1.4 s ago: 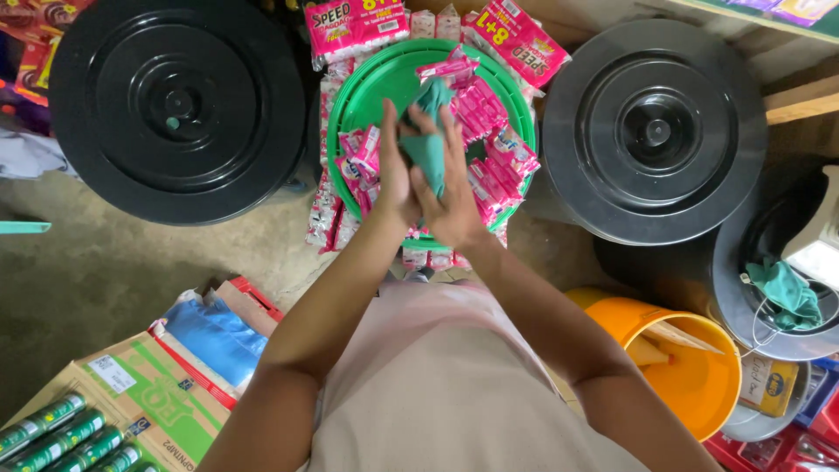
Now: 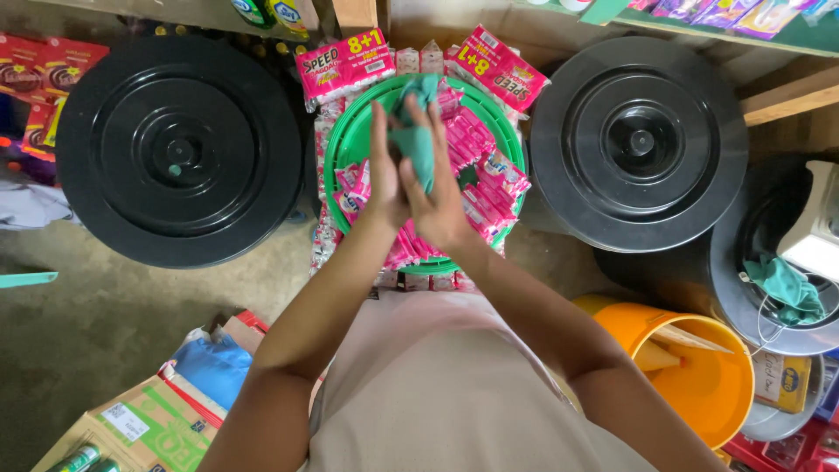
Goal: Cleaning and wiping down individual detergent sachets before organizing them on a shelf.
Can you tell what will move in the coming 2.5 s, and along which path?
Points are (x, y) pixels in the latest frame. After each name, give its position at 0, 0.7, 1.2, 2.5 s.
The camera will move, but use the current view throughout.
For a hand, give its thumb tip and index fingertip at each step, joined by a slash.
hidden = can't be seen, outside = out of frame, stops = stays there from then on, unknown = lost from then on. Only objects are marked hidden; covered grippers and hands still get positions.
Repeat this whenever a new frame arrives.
teal green cloth: (416, 131) (480, 121) (413, 147) (438, 117)
pink detergent sachet pack: hidden (427, 142) (444, 107) (418, 153)
left hand: (369, 106)/(416, 84) (412, 130)/(433, 103) (386, 127)/(425, 107) (408, 133)/(436, 116)
right hand: (402, 161)/(418, 103) (524, 91)/(464, 82) (400, 186)/(400, 132) (424, 144)/(433, 88)

